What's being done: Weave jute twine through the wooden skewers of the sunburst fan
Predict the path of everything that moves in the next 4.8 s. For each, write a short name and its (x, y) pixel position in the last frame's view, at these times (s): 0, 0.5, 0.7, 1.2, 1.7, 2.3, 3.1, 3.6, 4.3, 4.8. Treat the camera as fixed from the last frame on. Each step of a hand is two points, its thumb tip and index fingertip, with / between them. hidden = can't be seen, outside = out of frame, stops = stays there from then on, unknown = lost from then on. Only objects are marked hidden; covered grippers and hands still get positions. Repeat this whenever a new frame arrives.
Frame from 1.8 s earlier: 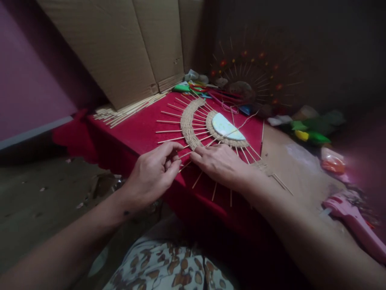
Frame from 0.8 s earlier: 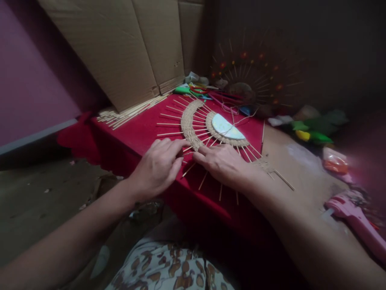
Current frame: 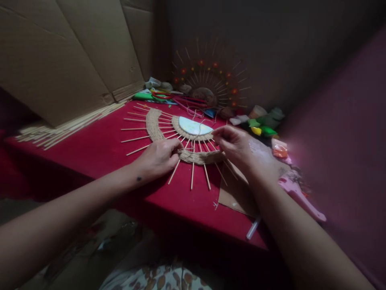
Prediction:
left hand: (176, 154)/(182, 153) (177, 152)/(178, 153) (177, 148)/(176, 149) (161, 151)/(159, 149) (157, 152)/(159, 149) (143, 168)/(148, 166) (143, 166)/(153, 150) (151, 144)/(157, 145) (148, 152)/(155, 155) (145, 153)/(150, 156)
right hand: (216, 136)/(212, 137) (194, 158)/(197, 159) (196, 159)/(198, 158) (199, 157)/(200, 154) (171, 156)/(165, 160) (167, 159)/(166, 161) (168, 156)/(165, 159) (173, 158)/(165, 159) (185, 165)/(184, 170) (166, 156)/(159, 159)

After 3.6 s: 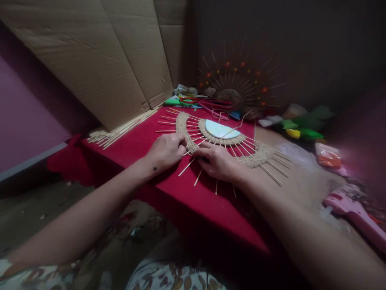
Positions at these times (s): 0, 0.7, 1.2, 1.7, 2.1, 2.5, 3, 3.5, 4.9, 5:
left hand: (181, 145)/(185, 146) (179, 153)/(184, 156) (177, 154)/(180, 156) (172, 175)/(170, 181) (167, 175)/(165, 180) (173, 149)/(173, 152) (168, 139)/(170, 142) (159, 147)/(160, 149) (166, 147)/(165, 149) (169, 146)/(168, 145)
right hand: (201, 160)/(193, 160) (213, 167)/(212, 173) (194, 157)/(188, 160) (190, 160)/(188, 162) (192, 157)/(188, 162) (193, 157)/(191, 159) (197, 160)/(191, 159) (190, 160)/(185, 158) (178, 159)/(175, 158) (177, 158)/(174, 156)

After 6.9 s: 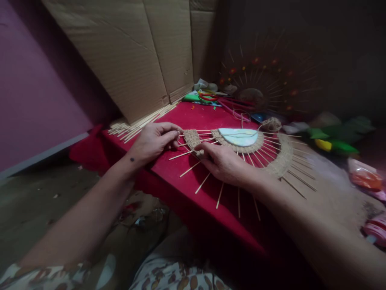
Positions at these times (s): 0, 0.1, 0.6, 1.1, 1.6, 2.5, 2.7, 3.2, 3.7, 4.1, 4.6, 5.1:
jute twine strand: (242, 135) (242, 135) (242, 135) (227, 132) (221, 130) (207, 128) (202, 126) (202, 126) (198, 125) stops
left hand: (179, 134)/(184, 134) (179, 136)/(184, 134) (178, 136)/(182, 137) (163, 143)/(167, 142) (161, 142)/(164, 143) (180, 127)/(178, 130) (183, 123)/(179, 127) stops
right hand: (203, 158)/(195, 153) (202, 156)/(194, 153) (185, 144)/(181, 143) (186, 144)/(186, 145) (187, 143)/(185, 144) (184, 144)/(182, 142) (186, 144)/(182, 142) (185, 144)/(182, 143) (185, 144)/(182, 141) (185, 143)/(182, 140) stops

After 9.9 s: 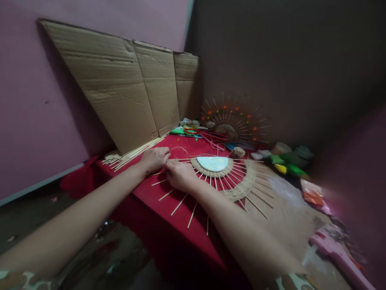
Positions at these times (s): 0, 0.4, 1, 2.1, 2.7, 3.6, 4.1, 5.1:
left hand: (169, 155)/(167, 158) (170, 155)/(167, 158) (169, 155)/(168, 158) (168, 156)/(167, 158) (165, 154)/(165, 154) (159, 152)/(158, 152) (152, 152)/(153, 154) (171, 148)/(170, 147)
right hand: (169, 172)/(165, 170) (168, 171)/(165, 169) (169, 171)/(166, 172) (176, 166)/(172, 166) (167, 159)/(167, 161) (163, 162)/(167, 162) (163, 163)/(168, 161) (169, 157)/(168, 159)

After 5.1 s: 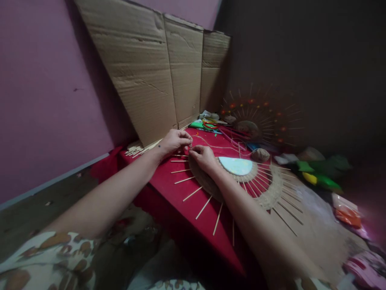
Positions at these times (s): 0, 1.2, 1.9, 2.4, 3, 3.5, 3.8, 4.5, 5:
jute twine strand: (208, 145) (222, 155) (225, 154) stops
right hand: (190, 152)/(188, 155) (188, 148)/(190, 150) (192, 150)/(192, 152) (192, 151)/(194, 154) (195, 153)/(195, 156) (197, 154)/(197, 158) (196, 156)/(195, 161) (195, 154)/(196, 158) (194, 153)/(194, 154)

